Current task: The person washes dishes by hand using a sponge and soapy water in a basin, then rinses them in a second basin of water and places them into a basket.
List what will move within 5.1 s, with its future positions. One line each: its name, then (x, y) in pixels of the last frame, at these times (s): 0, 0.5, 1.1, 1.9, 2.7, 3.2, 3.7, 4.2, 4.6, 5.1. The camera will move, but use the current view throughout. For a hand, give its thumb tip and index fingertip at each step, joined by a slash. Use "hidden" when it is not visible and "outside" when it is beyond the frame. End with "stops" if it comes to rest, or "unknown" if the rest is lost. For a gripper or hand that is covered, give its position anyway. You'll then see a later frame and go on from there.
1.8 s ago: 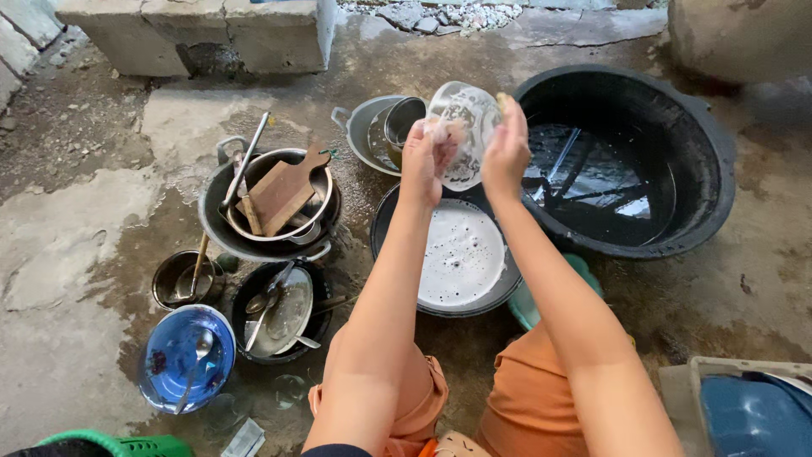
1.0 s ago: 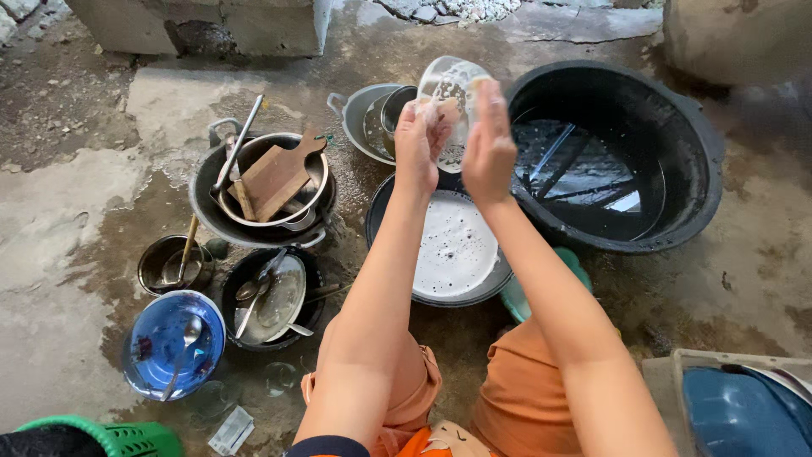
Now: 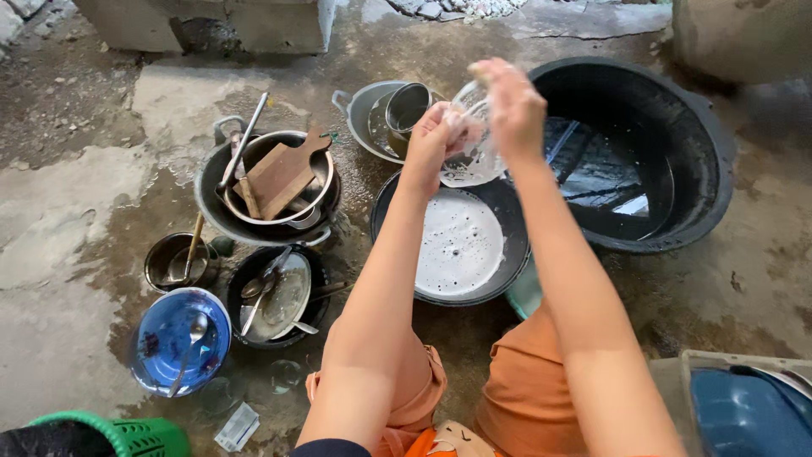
clear glass bowl: (472, 133) (454, 96) (481, 116) (472, 172) (462, 189) (447, 196) (443, 202) (437, 225) (441, 232) (450, 218)
yellow-brown sponge: (480, 70) (502, 92) (522, 112) (542, 228) (530, 281) (537, 274) stops
left hand: (456, 113)/(464, 110) (428, 99)/(426, 97) (457, 99)/(461, 97) (462, 156)/(463, 158) (453, 174)/(455, 177) (437, 185)/(440, 185) (439, 211)/(440, 209) (439, 246)/(444, 242) (411, 243)/(422, 227) (430, 244)/(431, 239)
right hand: (487, 83)/(469, 66) (495, 119)/(509, 89) (523, 115)/(518, 93) (547, 226)/(541, 221) (542, 280)/(529, 273) (524, 244)/(525, 247) (472, 208)/(469, 210) (460, 233)/(470, 213) (460, 241)/(467, 244) (467, 208)/(475, 200)

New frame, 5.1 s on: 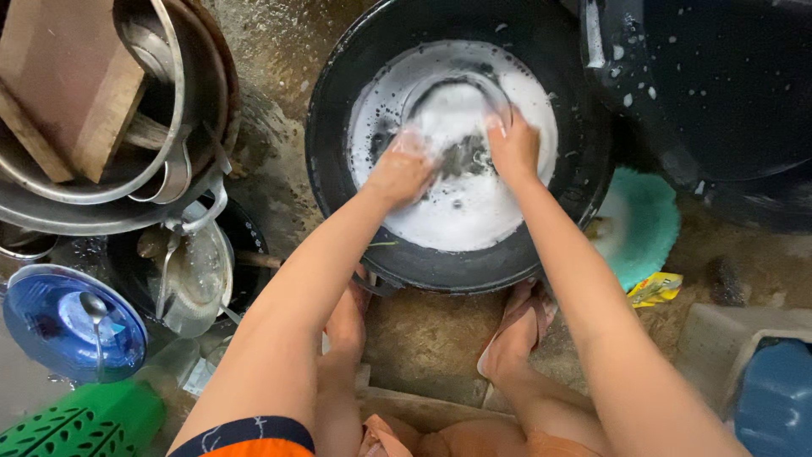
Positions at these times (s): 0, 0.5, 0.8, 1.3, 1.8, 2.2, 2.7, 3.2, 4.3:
clear glass bowl: (459, 129) (444, 131) (437, 138) (443, 152) (454, 99) (462, 125) (445, 138) (470, 106) (598, 102)
left hand: (428, 175)/(429, 160) (401, 145)/(393, 111) (399, 143)/(390, 133) (405, 139)/(397, 146) (416, 155)/(420, 144) (396, 143)/(393, 145) (382, 118)/(383, 131) (410, 121)/(410, 104) (518, 102)/(527, 73)
right hand: (490, 115)/(504, 94) (474, 147)/(477, 144) (478, 126)/(479, 105) (468, 184)/(467, 183) (498, 96)/(504, 72) (511, 112)/(515, 91) (462, 170)/(454, 175) (524, 106)/(529, 80) (696, 121)/(732, 84)

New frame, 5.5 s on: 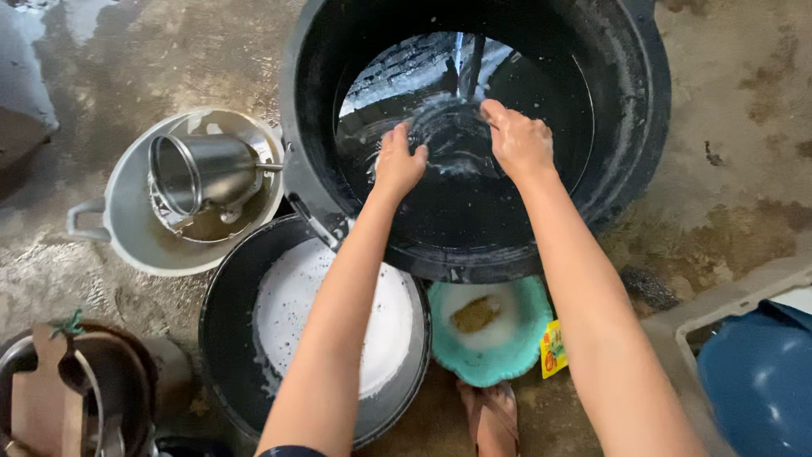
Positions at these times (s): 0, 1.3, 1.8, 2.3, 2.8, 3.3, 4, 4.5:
clear glass bowl: (450, 137) (466, 159) (463, 147) (464, 149) (453, 128) (458, 150) (461, 144) (456, 151)
left hand: (422, 147)/(407, 122) (437, 135)/(437, 130) (441, 138)/(448, 127) (428, 137)/(434, 128) (429, 146)/(428, 146) (439, 170)/(419, 133) (418, 124)/(436, 135) (447, 139)/(457, 138)
right hand: (492, 123)/(489, 110) (466, 179)/(473, 174) (460, 180)/(468, 169) (458, 163)/(464, 156) (452, 171)/(451, 164) (444, 192)/(446, 185) (506, 112)/(496, 132) (453, 134)/(461, 117)

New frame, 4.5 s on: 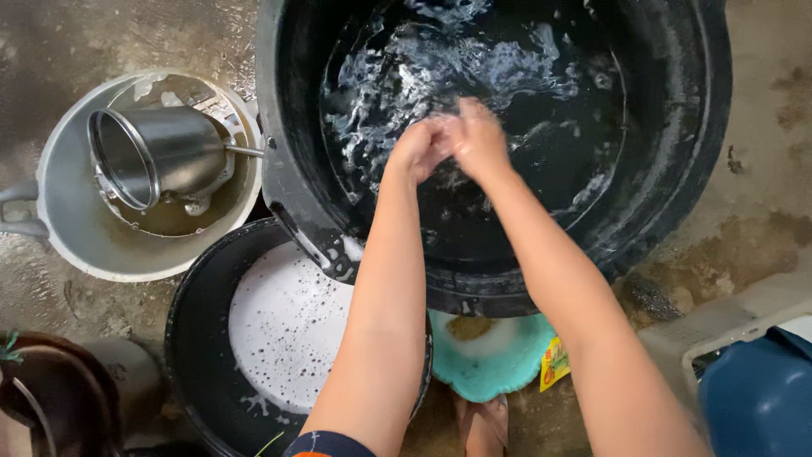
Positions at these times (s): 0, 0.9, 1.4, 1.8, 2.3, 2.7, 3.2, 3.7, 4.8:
clear glass bowl: (454, 137) (444, 135) (455, 142) (448, 109) (454, 117) (460, 141) (480, 129) (494, 131) (468, 118)
left hand: (443, 121)/(455, 119) (391, 103)/(406, 117) (480, 136)/(481, 102) (405, 99)/(403, 103) (470, 103)/(478, 92) (431, 110)/(422, 100) (444, 95)/(457, 87) (445, 107)/(457, 102) (430, 119)/(430, 100)
right hand: (452, 118)/(461, 95) (480, 89)/(479, 120) (487, 104)/(472, 107) (504, 87)/(488, 102) (487, 92)/(472, 99) (446, 136)/(442, 151) (462, 125)/(467, 103) (459, 111)/(463, 111) (474, 115)/(477, 82)

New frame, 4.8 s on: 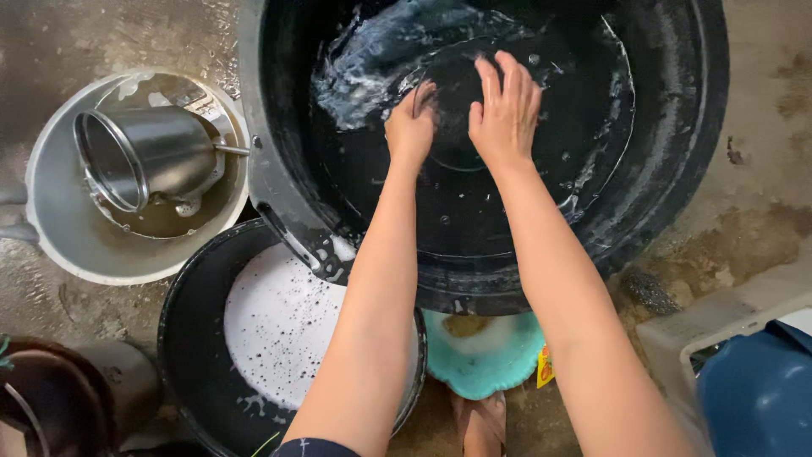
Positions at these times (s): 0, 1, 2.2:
clear glass bowl: (467, 108) (450, 161) (454, 134)
left hand: (427, 109)/(427, 89) (406, 145)/(404, 143) (417, 127)/(403, 128)
right hand: (472, 106)/(476, 70) (481, 159)/(487, 170) (493, 134)/(487, 132)

